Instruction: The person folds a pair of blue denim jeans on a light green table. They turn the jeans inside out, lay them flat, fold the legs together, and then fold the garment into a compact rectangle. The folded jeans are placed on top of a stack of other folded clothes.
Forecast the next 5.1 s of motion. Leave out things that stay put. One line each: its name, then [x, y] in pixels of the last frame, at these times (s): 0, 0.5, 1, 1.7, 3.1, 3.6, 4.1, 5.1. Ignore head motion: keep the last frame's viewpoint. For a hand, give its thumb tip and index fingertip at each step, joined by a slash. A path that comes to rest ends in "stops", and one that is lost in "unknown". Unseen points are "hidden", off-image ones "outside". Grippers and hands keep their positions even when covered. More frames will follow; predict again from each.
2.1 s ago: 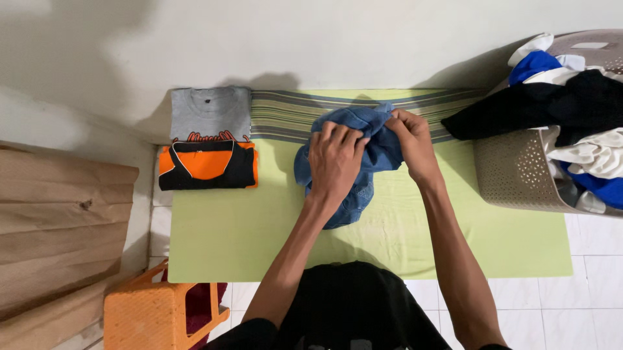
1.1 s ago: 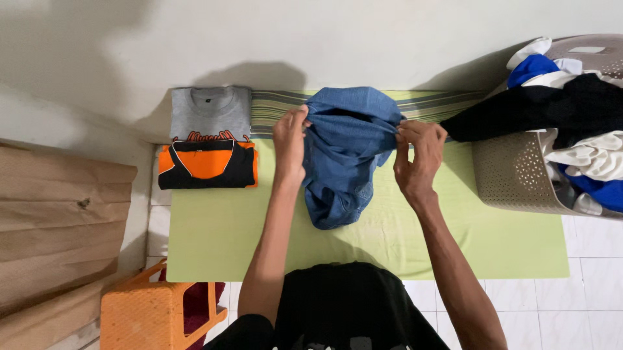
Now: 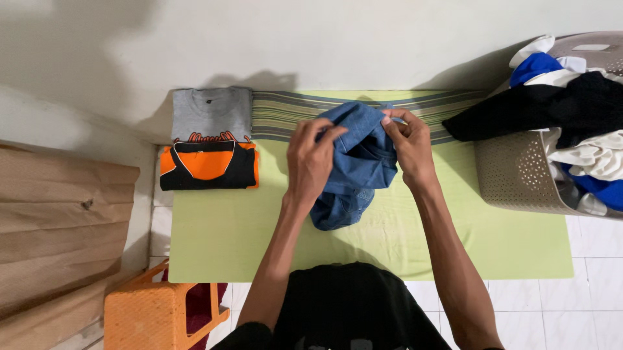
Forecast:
blue denim jeans: [352, 163] [353, 164] [350, 165] [341, 157] [343, 166] [354, 167] [349, 172] [352, 163]
left hand: [335, 136]/[344, 126] [330, 153]/[347, 128] [341, 134]/[338, 129] [305, 116]/[306, 112] [334, 116]/[332, 111] [354, 146]/[350, 125] [346, 135]/[343, 130] [343, 156]/[356, 127]
right hand: [384, 121]/[381, 117] [379, 119]/[381, 116] [376, 130]/[385, 123] [386, 136]/[386, 134] [369, 155]/[372, 148] [398, 127]/[393, 134] [370, 152]/[380, 140] [424, 114]/[426, 113]

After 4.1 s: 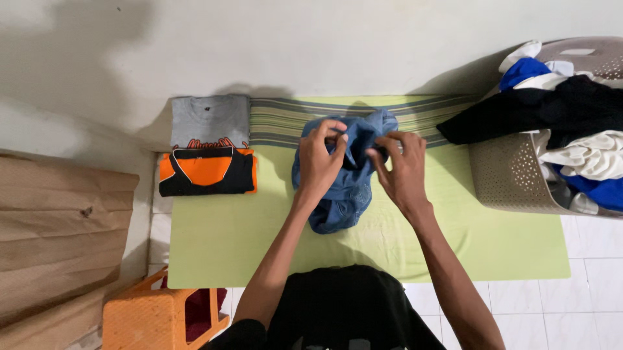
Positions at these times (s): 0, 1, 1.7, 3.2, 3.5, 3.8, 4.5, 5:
blue denim jeans: [349, 173] [352, 164] [359, 165] [348, 166] stops
left hand: [345, 137]/[342, 131] [343, 157]/[355, 129] [359, 148]/[357, 140] [326, 113]/[320, 124] [330, 116]/[322, 125] [326, 115]/[317, 123] [318, 130]/[315, 123] [321, 119]/[319, 115]
right hand: [370, 153]/[379, 141] [422, 115]/[424, 114] [392, 119]/[392, 111] [407, 133]/[410, 127] [416, 133]/[409, 128] [419, 139]/[412, 126] [423, 129]/[422, 111] [425, 112]/[429, 101]

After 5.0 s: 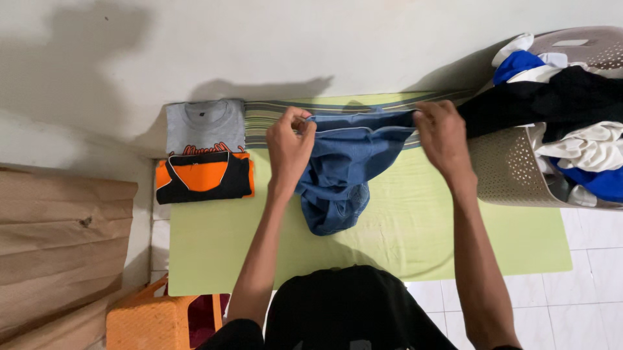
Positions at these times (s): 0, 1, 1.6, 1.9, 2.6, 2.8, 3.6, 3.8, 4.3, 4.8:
blue denim jeans: [342, 168] [339, 152] [346, 147] [347, 141] [335, 132] [343, 139] stops
left hand: [310, 121]/[308, 117] [329, 134]/[319, 135] [336, 153]/[331, 146] [331, 138]/[325, 135] [323, 104]/[316, 99] [338, 134]/[330, 122] [331, 142]/[331, 129] [321, 139]/[323, 126] [295, 146]/[296, 138] [323, 135]/[319, 136]
right hand: [413, 111]/[416, 100] [331, 187]/[340, 146] [374, 104]/[381, 102] [378, 108]/[401, 95] [362, 148]/[366, 138] [377, 129]/[379, 125] [370, 144]/[370, 129] [364, 158]/[359, 147] [385, 151]/[376, 137] [375, 174]/[379, 157]

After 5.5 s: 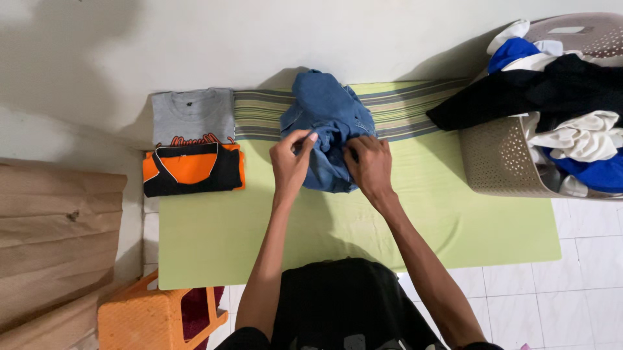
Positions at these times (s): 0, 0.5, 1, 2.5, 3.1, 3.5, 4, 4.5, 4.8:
blue denim jeans: [329, 129] [333, 132] [337, 132] [339, 137] [345, 145] [348, 142] [343, 142] [338, 143] [338, 146]
left hand: [315, 137]/[313, 135] [308, 139]/[313, 127] [327, 153]/[327, 136] [332, 164]/[329, 159] [334, 159]/[326, 147] [335, 161]/[335, 157] [326, 149]/[324, 145] [327, 145]/[324, 142] [318, 150]/[315, 147]
right hand: [345, 151]/[348, 146] [368, 128]/[369, 130] [380, 121]/[380, 127] [359, 113]/[361, 108] [354, 109]/[358, 110] [365, 101]/[366, 104] [371, 100]/[378, 91] [346, 143]/[347, 126] [355, 134]/[356, 129]

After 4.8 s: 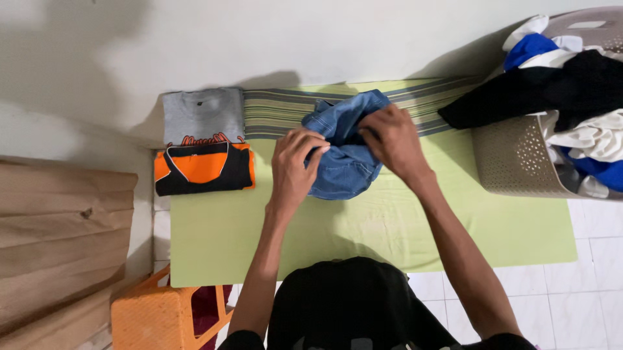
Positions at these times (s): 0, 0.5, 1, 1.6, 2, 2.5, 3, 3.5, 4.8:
blue denim jeans: [347, 144] [344, 149] [348, 155] [343, 164] [345, 159] [357, 150] [346, 154] [343, 158] [348, 158]
left hand: [327, 148]/[324, 146] [307, 149]/[301, 147] [341, 134]/[339, 127] [345, 117]/[342, 115] [343, 135]/[326, 121] [336, 169]/[334, 164] [311, 142]/[307, 137] [328, 149]/[328, 141] [333, 149]/[329, 144]
right hand: [364, 133]/[365, 127] [393, 104]/[396, 104] [374, 131]/[376, 129] [366, 142]/[357, 124] [368, 130]/[368, 121] [404, 95]/[406, 100] [406, 103]/[407, 103] [358, 131]/[358, 120] [369, 115]/[374, 112]

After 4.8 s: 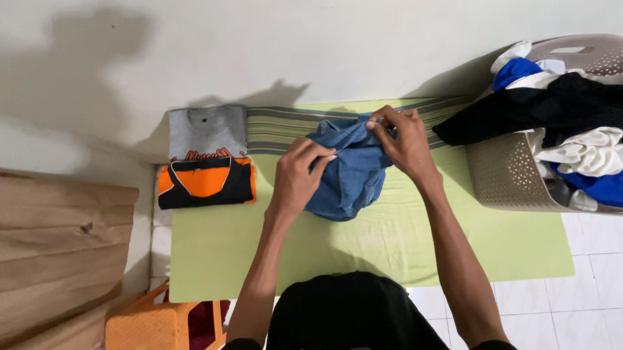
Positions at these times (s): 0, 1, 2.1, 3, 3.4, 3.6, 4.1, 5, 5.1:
blue denim jeans: [349, 165] [334, 158] [337, 165] [349, 155] [351, 158] [351, 156] [336, 153] [335, 159] [336, 159]
left hand: [334, 156]/[330, 151] [288, 124]/[288, 120] [292, 134]/[288, 127] [326, 152]/[323, 138] [340, 147]/[333, 143] [336, 141]/[330, 141] [309, 125]/[307, 123] [294, 126]/[293, 127] [280, 125]/[280, 123]
right hand: [369, 124]/[373, 122] [368, 160]/[373, 159] [370, 125]/[375, 124] [399, 109]/[394, 106] [393, 111]/[387, 109] [390, 114]/[397, 111] [363, 151]/[363, 147] [378, 137]/[379, 132] [393, 128]/[396, 126]

